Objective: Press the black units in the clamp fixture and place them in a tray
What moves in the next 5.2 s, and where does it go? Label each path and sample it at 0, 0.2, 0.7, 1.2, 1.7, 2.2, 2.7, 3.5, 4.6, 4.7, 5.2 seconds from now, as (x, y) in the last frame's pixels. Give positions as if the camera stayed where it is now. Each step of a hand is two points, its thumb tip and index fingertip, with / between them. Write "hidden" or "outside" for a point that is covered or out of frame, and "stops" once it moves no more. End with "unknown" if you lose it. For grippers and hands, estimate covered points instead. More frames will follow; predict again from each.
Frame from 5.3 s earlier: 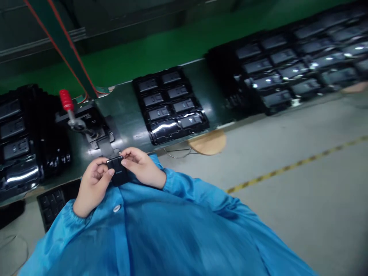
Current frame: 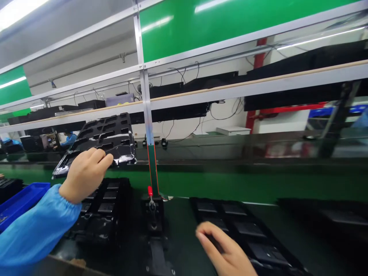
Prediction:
black plastic tray: (101, 142) (106, 177) (204, 235) outside (252, 267) (248, 263) (244, 254) stops
small black unit: (106, 207) (106, 207) (106, 207) (106, 207) (106, 207) (106, 207) (106, 207) (104, 205) (152, 264) stops
left hand: (103, 161)/(108, 162) (112, 204)/(122, 200) outside outside/(217, 271) outside/(211, 258) outside/(208, 263) (106, 217)/(109, 216) (101, 209)/(106, 200) (153, 274)/(150, 255) (154, 275)/(151, 253) (153, 270)/(150, 252)
right hand: (192, 229)/(193, 237) (174, 210)/(164, 204) outside/(254, 254) outside outside unknown

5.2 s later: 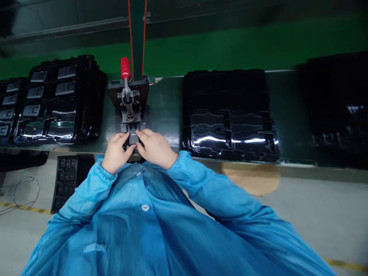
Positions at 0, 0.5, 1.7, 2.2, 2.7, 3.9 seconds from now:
red-handled clamp lever: (125, 68) (125, 68) hidden (125, 128) (125, 72) (125, 72)
small black unit: (133, 140) (134, 135) (134, 135) (134, 135) (134, 135) (142, 150)
right hand: (138, 143)/(136, 131) (150, 107)/(147, 95) unknown

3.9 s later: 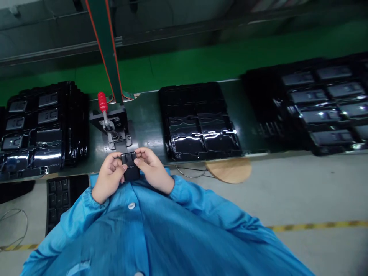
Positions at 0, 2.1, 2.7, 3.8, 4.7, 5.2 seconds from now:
small black unit: (131, 166) (203, 94) stops
small black unit: (48, 100) (48, 100) (49, 101) (33, 106) (115, 165) (121, 154)
left hand: (128, 164)/(122, 156) (6, 174)/(10, 181) (47, 108)/(49, 99) (42, 116)/(38, 103) (118, 172)/(115, 159) (122, 166)/(120, 149)
right hand: (133, 160)/(135, 154) (188, 126)/(188, 126) (141, 160)/(143, 159) (128, 175)/(129, 179) (121, 168)/(124, 174) (126, 151)/(129, 157)

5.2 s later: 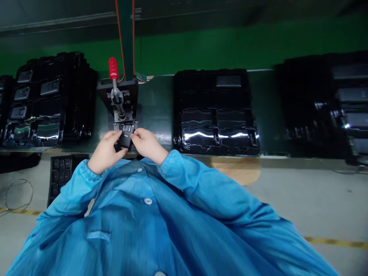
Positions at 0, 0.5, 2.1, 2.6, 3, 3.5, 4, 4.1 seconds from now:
red-handled clamp lever: (113, 69) (113, 69) (97, 124) (108, 127) (115, 129) (112, 71) stops
left hand: (125, 148)/(125, 131) (126, 144)/(123, 133) (107, 139)/(119, 125) unknown
right hand: (131, 134)/(133, 140) (130, 132)/(133, 138) (98, 143)/(109, 142) unknown

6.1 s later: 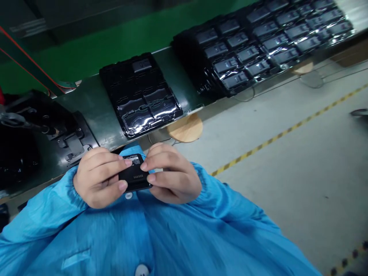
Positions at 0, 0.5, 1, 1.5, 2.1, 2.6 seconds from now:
small black unit: (135, 172) (130, 158) (133, 128) (134, 124) (134, 122) (151, 78)
left hand: (122, 178)/(124, 165) (127, 162)/(129, 153) (131, 124)/(126, 118) (133, 118)/(127, 114) (133, 114)/(129, 113) (140, 140)/(139, 131)
right hand: (148, 184)/(147, 188) (145, 155)/(143, 151) (137, 117)/(138, 116) (138, 112)/(140, 112) (139, 110)/(141, 112) (156, 74)/(160, 72)

